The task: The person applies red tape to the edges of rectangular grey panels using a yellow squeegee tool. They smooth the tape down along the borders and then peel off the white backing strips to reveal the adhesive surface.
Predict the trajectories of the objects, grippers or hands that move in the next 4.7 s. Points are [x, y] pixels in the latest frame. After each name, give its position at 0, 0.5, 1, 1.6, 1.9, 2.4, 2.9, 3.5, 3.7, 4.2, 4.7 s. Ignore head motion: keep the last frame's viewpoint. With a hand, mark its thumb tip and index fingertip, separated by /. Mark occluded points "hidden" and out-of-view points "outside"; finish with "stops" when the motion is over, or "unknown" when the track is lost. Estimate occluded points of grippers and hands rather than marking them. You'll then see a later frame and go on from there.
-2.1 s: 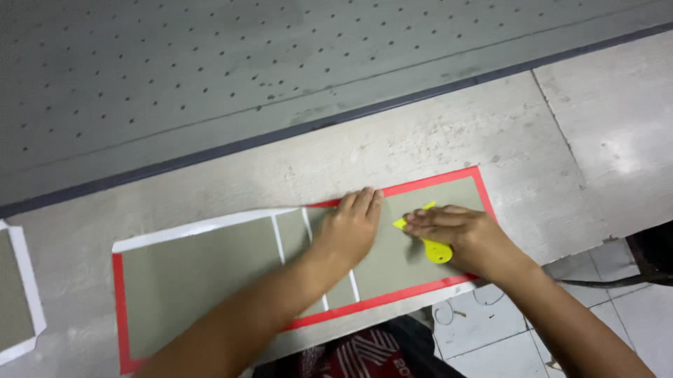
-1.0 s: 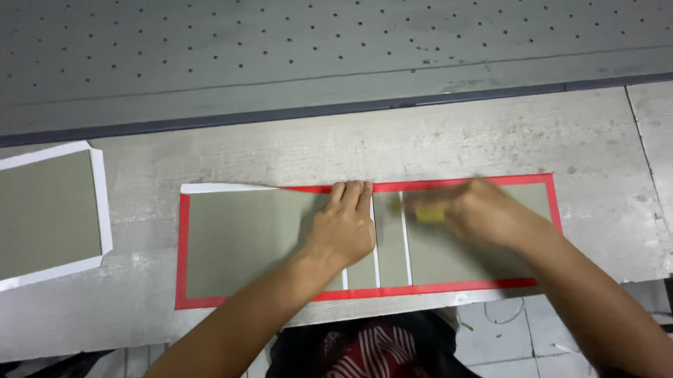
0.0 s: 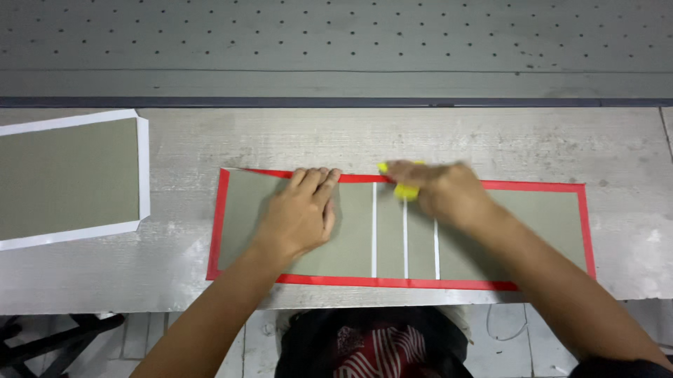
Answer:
yellow squeegee: [405, 182] [370, 205] [358, 214] [311, 188] [288, 202] [234, 190] [290, 185] [632, 207] [450, 293] [633, 280] [359, 297]
grey panel with red border and back: [400, 230] [394, 221] [388, 234] [374, 242] [378, 239] [358, 231] [387, 229] [407, 229] [433, 222] [428, 220] [420, 228]
left hand: [331, 207]/[335, 179] [322, 210]/[330, 177] [288, 209]/[278, 170] [251, 208]/[264, 180] [246, 207]/[256, 192] [212, 207]/[203, 194] [233, 220]/[230, 170] [252, 200]/[262, 164] [415, 286]/[395, 205] [414, 274]/[399, 206] [383, 236]/[371, 197]
right hand: [415, 192]/[398, 186] [375, 210]/[360, 208] [379, 222]/[343, 213] [324, 206]/[313, 205] [292, 212]/[282, 209] [253, 189]/[225, 188] [295, 204]/[313, 196] [616, 196]/[632, 236] [445, 290]/[457, 289] [611, 267]/[629, 311] [372, 294]/[370, 301]

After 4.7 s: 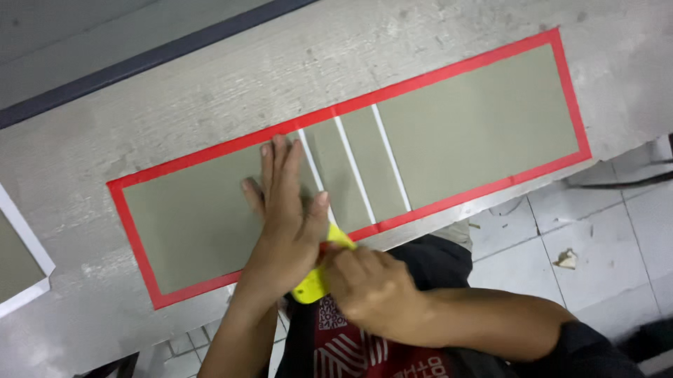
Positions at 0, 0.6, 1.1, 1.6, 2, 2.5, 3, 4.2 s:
yellow squeegee: [321, 268] [565, 120] [613, 26] outside outside outside [645, 102] [525, 105]
grey panel with red border and back: [352, 173] [351, 169] [355, 158] outside outside hidden hidden hidden
grey panel with white flaps: [19, 257] [19, 257] [19, 257] [19, 257] outside [150, 191] [239, 187] [302, 152]
left hand: [321, 192]/[296, 143] [297, 266]/[257, 194] [303, 255]/[255, 197] [242, 220]/[208, 187] [32, 231]/outside [343, 210]/[331, 175] [417, 209]/[436, 158] [409, 74]/[471, 27]
right hand: [334, 260]/[335, 266] [527, 129]/[510, 123] [575, 45]/[586, 55] unknown

